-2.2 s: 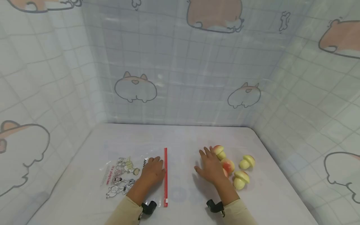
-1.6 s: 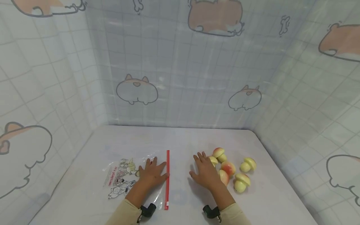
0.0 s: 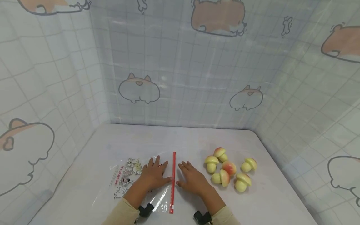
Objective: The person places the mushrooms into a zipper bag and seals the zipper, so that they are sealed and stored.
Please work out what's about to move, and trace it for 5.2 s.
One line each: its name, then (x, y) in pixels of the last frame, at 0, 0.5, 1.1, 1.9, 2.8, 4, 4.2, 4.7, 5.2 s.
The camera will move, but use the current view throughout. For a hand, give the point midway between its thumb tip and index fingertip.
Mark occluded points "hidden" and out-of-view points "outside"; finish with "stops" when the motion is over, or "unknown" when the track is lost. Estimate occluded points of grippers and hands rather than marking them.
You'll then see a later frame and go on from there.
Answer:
left hand: (164, 172) (160, 177) (160, 177) (162, 173) (165, 171) (166, 171) (166, 170) (165, 169) (171, 172)

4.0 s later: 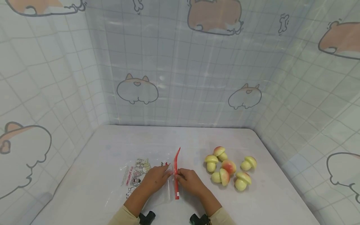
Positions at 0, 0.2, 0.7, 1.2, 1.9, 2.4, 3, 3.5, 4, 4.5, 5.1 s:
left hand: (166, 171) (165, 171) (165, 169) (171, 173) (171, 179) (170, 176) (170, 171) stops
right hand: (170, 180) (170, 179) (171, 179) (171, 178) (181, 171) (181, 171) (179, 171) (175, 172) (174, 173) (172, 175) (173, 179)

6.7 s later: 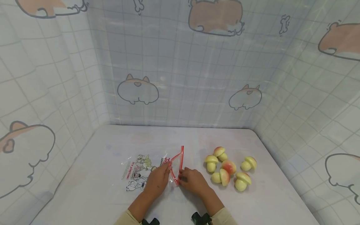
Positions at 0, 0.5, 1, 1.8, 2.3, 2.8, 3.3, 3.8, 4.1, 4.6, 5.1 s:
right hand: (173, 181) (173, 181) (173, 179) (181, 168) (189, 163) (197, 161) (204, 161) (208, 162) (209, 164) (208, 162) (207, 162)

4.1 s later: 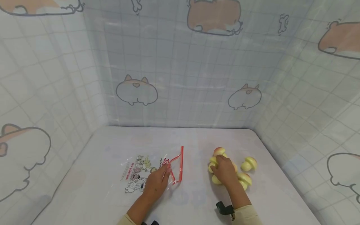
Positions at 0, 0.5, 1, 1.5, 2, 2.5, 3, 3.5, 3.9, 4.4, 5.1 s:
yellow toy mushroom with reddish cap: (212, 164) (212, 165) (210, 166) (206, 164) (198, 163) (191, 165) (184, 168) (179, 170) (176, 171) (175, 172) (173, 173)
right hand: (209, 165) (208, 163) (207, 162) (202, 160) (194, 160) (187, 162) (180, 165) (174, 167) (171, 169) (169, 171) (165, 171)

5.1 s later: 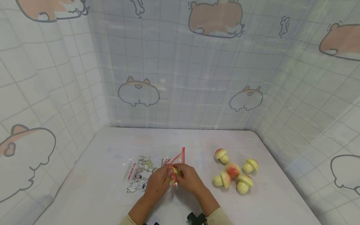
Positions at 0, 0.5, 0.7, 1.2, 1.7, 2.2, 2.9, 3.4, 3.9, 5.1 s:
yellow toy mushroom with reddish cap: (174, 174) (174, 175) (174, 175) (172, 177) (171, 181) stops
right hand: (167, 172) (168, 171) (167, 172) (166, 174) (164, 176) (169, 173) (185, 170) (195, 169) (199, 167) (210, 173)

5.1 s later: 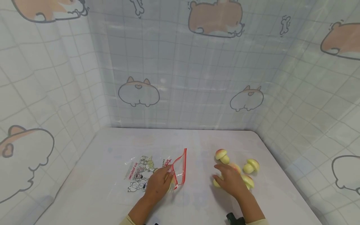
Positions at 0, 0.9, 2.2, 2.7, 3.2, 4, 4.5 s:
yellow toy mushroom with reddish cap: (219, 181) (221, 180) (213, 177) (207, 173) (198, 171) (187, 172) (183, 171)
right hand: (210, 173) (217, 180) (210, 178) (203, 174) (194, 174) (184, 174) (178, 173)

